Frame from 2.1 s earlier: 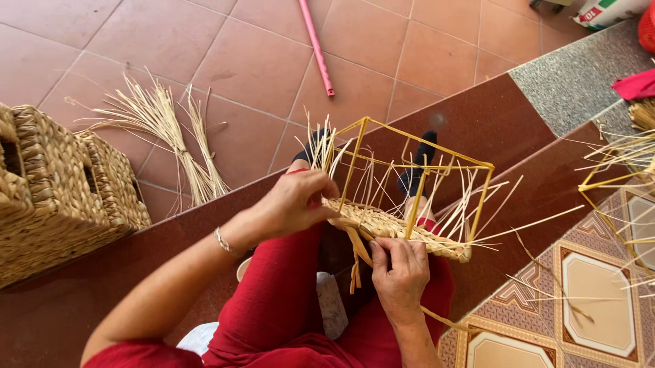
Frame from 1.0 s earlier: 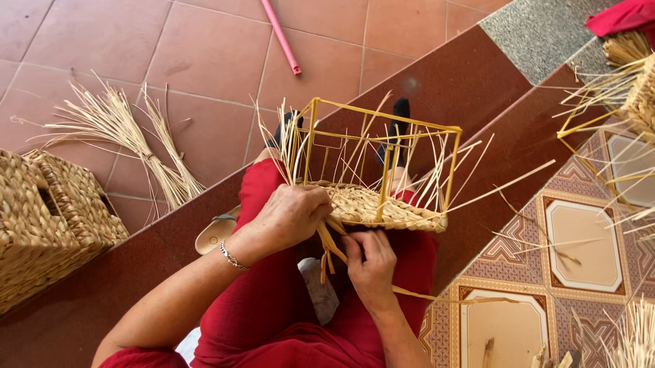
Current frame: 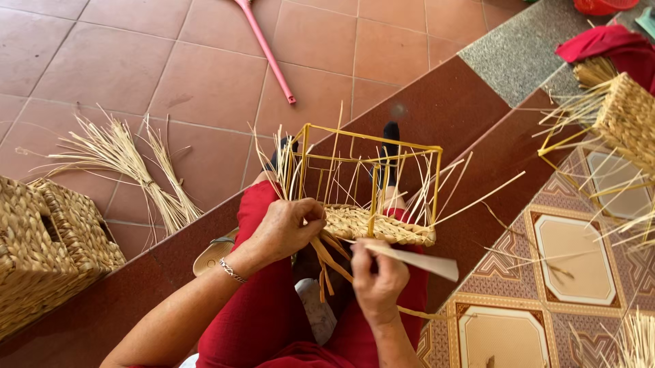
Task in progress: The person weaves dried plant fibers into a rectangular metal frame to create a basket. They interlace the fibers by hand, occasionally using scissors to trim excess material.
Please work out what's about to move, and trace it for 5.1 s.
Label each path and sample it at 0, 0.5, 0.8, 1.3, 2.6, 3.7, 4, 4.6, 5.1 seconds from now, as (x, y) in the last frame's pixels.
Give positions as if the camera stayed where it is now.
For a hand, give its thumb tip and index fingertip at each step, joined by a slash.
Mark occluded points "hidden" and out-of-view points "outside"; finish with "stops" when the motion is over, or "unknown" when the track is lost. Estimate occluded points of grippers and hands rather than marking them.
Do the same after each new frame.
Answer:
yellow wire basket frame with woven base: (368, 192) (366, 200) (366, 195) (355, 176) (375, 189) (364, 189) (365, 190) (365, 192) (360, 190)
flat dried fiber strand: (490, 362) (490, 362) (490, 362) (490, 362) (282, 264) (382, 254) (383, 263) hidden hidden
left hand: (322, 222)/(320, 215) (321, 228)/(321, 217) (320, 224)/(320, 214) (306, 201)/(299, 197) (317, 234)/(320, 227) (326, 230)/(329, 224) (343, 226)/(331, 224) (327, 235)/(332, 229) (342, 246)/(330, 227)
right hand: (364, 241)/(363, 242) (338, 191)/(338, 200) (349, 195)/(349, 197) (461, 282)/(456, 280) (340, 235)/(350, 237) (314, 262)/(335, 245) (322, 267)/(325, 250) (354, 226)/(351, 214) (351, 230)/(346, 230)

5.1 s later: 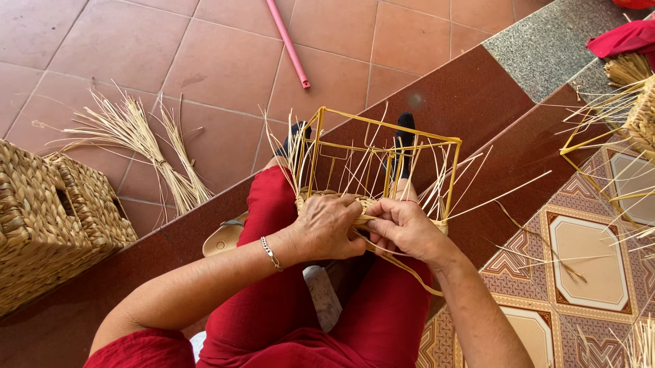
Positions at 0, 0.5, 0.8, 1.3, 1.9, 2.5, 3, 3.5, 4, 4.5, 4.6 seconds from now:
left hand: (358, 239)/(346, 220) (341, 231)/(344, 224) (339, 229)/(341, 218) (354, 212)/(353, 185) (352, 225)/(373, 217) (360, 223)/(358, 221) (366, 222)/(361, 214) (365, 215)/(359, 211) (356, 226)/(350, 218) (349, 212)/(344, 211) (356, 217)/(353, 214)
right hand: (368, 223)/(363, 223) (365, 223)/(365, 212) (355, 224)/(371, 227) (361, 249)/(383, 241) (367, 250)/(356, 249) (383, 215)/(388, 207) (379, 221)/(381, 232) (367, 215)/(383, 219) stops

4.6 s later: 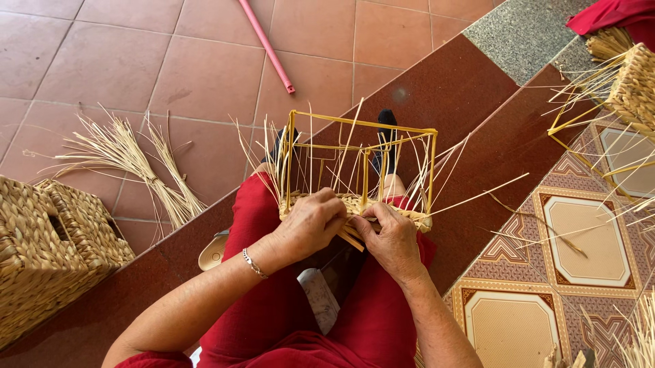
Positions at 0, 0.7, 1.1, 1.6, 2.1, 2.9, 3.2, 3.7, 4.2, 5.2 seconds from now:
yellow wire basket frame with woven base: (358, 176) (359, 177) (352, 162) (352, 167) (372, 171) (365, 178) (365, 178) (364, 178) (359, 177) (356, 179)
flat dried fiber strand: hidden hidden hidden outside (532, 351) (431, 266) (436, 257) (439, 256) (413, 245) hidden
left hand: (340, 218)/(336, 216) (338, 216)/(336, 209) (337, 209)/(337, 193) (305, 204)/(306, 199) (345, 220)/(347, 212) (330, 243)/(343, 235) (330, 251)/(334, 242) (345, 216)/(351, 184) (340, 227)/(349, 223) (344, 210)/(345, 216)
right hand: (352, 219)/(363, 216) (354, 220)/(367, 224) (420, 266)/(424, 272) outside (528, 361)/(533, 350) (363, 233)/(372, 230) (352, 228)/(366, 230) (363, 243)/(381, 236) (394, 248)/(399, 238) (374, 197)/(370, 180)

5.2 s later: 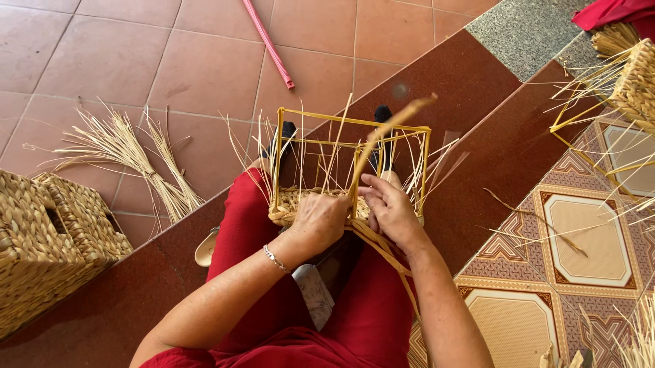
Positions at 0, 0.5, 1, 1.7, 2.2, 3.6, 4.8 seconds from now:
left hand: (338, 208)/(338, 213) (350, 216)/(343, 212) (338, 228)/(347, 219) (377, 209)/(365, 214) (383, 213)/(375, 216) (379, 231)/(376, 220) (371, 219)/(365, 212)
right hand: (367, 195)/(363, 177) (370, 197)/(370, 203) (392, 224)/(383, 239) (470, 280)/(459, 271) (373, 261)/(389, 247) (406, 221)/(402, 222) (372, 214)/(368, 204)

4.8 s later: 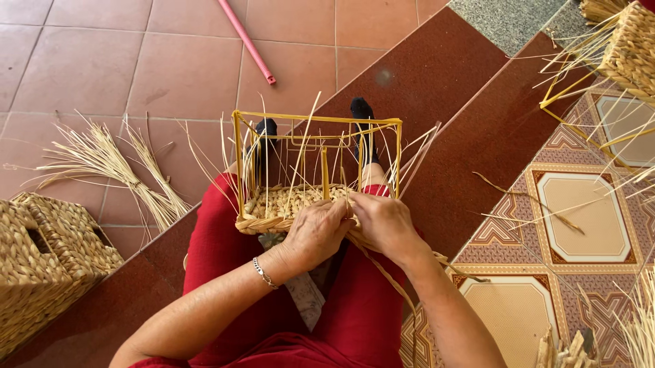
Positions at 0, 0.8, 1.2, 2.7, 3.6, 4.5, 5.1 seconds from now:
left hand: (350, 219)/(342, 212) (346, 225)/(359, 211) (366, 211)/(358, 213) (368, 236)/(370, 228) (361, 209)/(351, 212) (362, 215)/(356, 212) (356, 221)/(364, 211)
right hand: (353, 212)/(349, 202) (373, 205)/(373, 200) (361, 266)/(378, 254) (375, 228)/(382, 217) (379, 230)/(390, 240) (388, 204)/(384, 208) (381, 200)/(386, 195)

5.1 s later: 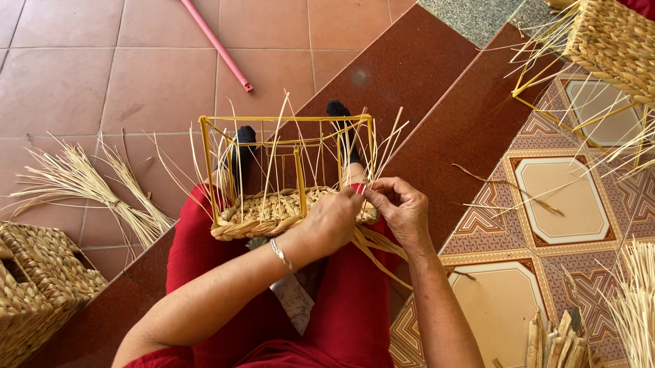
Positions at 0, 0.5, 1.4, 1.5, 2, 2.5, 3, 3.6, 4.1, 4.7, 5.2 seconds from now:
yellow wire basket frame with woven base: (291, 182) (288, 179) (289, 180) (285, 177) (286, 184) (287, 182) (286, 182) (274, 184) stops
left hand: (343, 216)/(351, 205) (362, 204)/(358, 203) (364, 209)/(359, 207) (363, 213)/(363, 208) (368, 236)/(354, 223) (365, 224)/(360, 217) (359, 207)/(350, 203) (347, 205)/(339, 205) (344, 208)/(333, 170) (366, 218)/(364, 209) (364, 209)/(358, 214)
right hand: (366, 192)/(370, 188) (359, 249)/(373, 235) (369, 236)/(371, 230) (386, 248)/(384, 237) (391, 200)/(392, 195) (376, 215)/(377, 215) (369, 216)/(375, 221) (373, 222)/(371, 220) (378, 247)/(374, 233) (379, 213)/(383, 224) (398, 213)/(413, 203)

